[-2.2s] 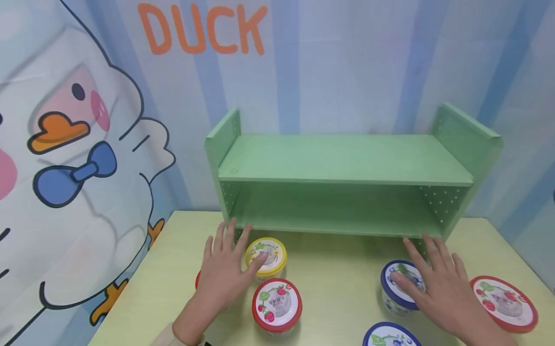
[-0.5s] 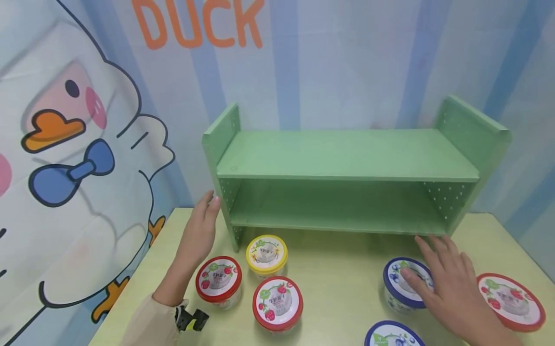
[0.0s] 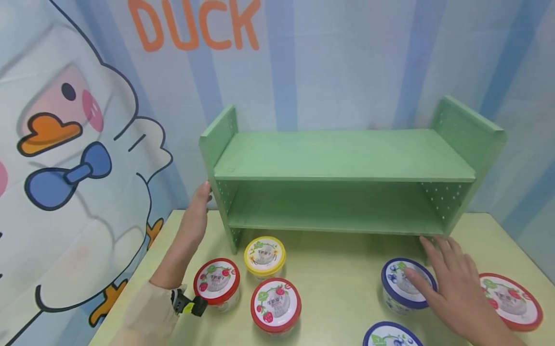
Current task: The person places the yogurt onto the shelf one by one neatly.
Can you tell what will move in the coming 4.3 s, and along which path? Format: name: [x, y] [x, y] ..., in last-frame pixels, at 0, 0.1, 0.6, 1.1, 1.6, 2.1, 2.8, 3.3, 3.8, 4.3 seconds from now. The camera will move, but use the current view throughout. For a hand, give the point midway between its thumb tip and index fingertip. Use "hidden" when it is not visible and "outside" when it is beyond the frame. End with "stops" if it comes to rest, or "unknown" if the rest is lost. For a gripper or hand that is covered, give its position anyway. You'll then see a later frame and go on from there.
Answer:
left hand: [215, 180] [214, 176] [213, 161] [215, 153] [219, 143] [220, 143] [220, 138] stops
right hand: [404, 246] [404, 246] [407, 245] [412, 247] [408, 245] [412, 243] [415, 243] [417, 251] [415, 264] [414, 277]

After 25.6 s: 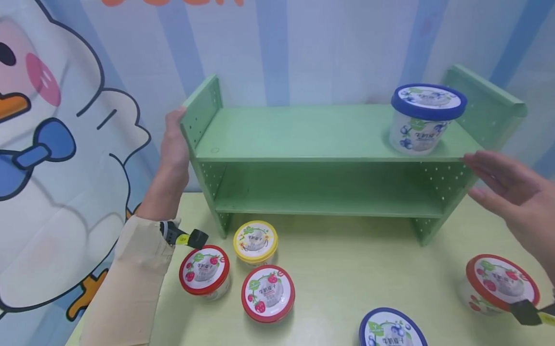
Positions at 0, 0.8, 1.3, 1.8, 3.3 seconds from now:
right hand: [458, 173] [487, 191] [487, 207] [486, 221] [482, 260]

